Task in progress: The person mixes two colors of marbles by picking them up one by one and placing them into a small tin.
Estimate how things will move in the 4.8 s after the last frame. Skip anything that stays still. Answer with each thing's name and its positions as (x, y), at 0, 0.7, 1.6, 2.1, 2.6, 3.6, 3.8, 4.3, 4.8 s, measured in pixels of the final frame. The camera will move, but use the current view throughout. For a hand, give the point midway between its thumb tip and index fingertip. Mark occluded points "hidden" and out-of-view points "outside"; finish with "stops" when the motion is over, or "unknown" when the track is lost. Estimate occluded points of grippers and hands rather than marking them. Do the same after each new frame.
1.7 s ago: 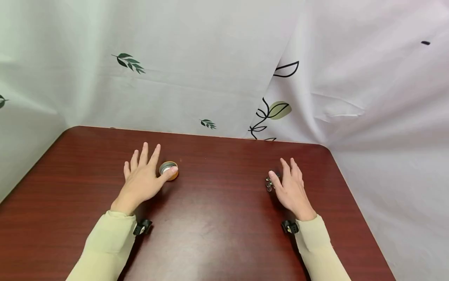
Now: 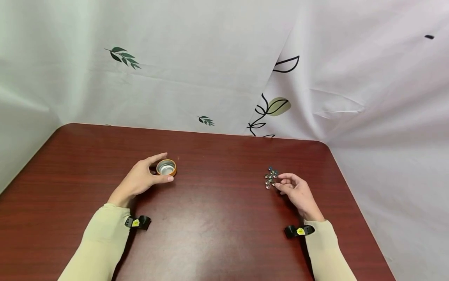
small shiny marble: (274, 184) (275, 183) (274, 183) (275, 183) (275, 182) (277, 179) (277, 176) (269, 173) (255, 170)
right hand: (275, 183) (273, 185) (272, 185) (272, 185) (272, 185) (275, 182) (275, 180) (267, 175) (251, 172)

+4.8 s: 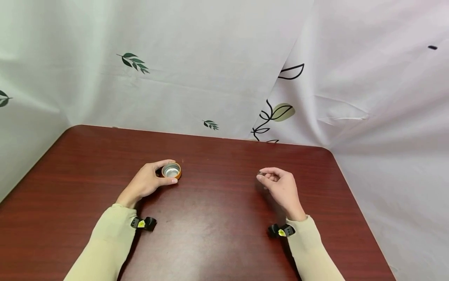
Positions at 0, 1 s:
small shiny marble: (260, 173) (227, 168)
right hand: (256, 176) (222, 170)

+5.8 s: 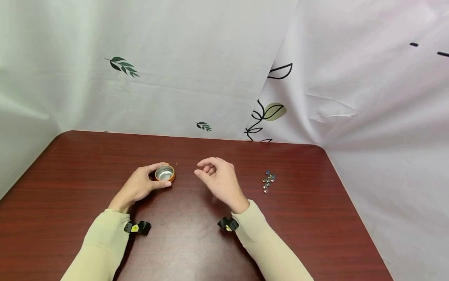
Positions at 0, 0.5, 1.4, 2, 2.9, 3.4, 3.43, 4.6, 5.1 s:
right hand: (193, 171) (208, 173) (233, 179) (244, 187) (259, 194) (265, 194) stops

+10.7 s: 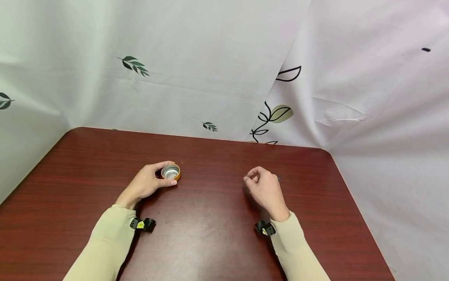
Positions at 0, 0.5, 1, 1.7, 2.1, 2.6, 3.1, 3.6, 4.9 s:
small shiny marble: (246, 176) (236, 174) (223, 173) (209, 171) (198, 171) (186, 171) (176, 171) stops
right hand: (244, 179) (232, 176) (219, 175) (204, 173) (194, 173) (181, 172) (171, 174) stops

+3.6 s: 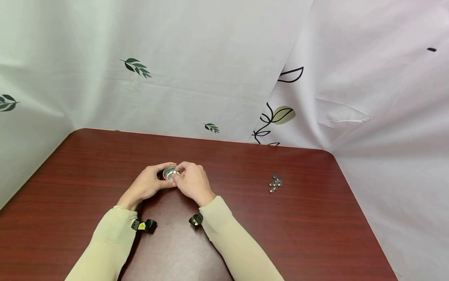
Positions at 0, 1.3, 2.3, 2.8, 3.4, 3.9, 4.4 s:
right hand: (169, 175) (171, 177) (173, 175) (178, 174) (188, 173) (196, 172) (202, 173)

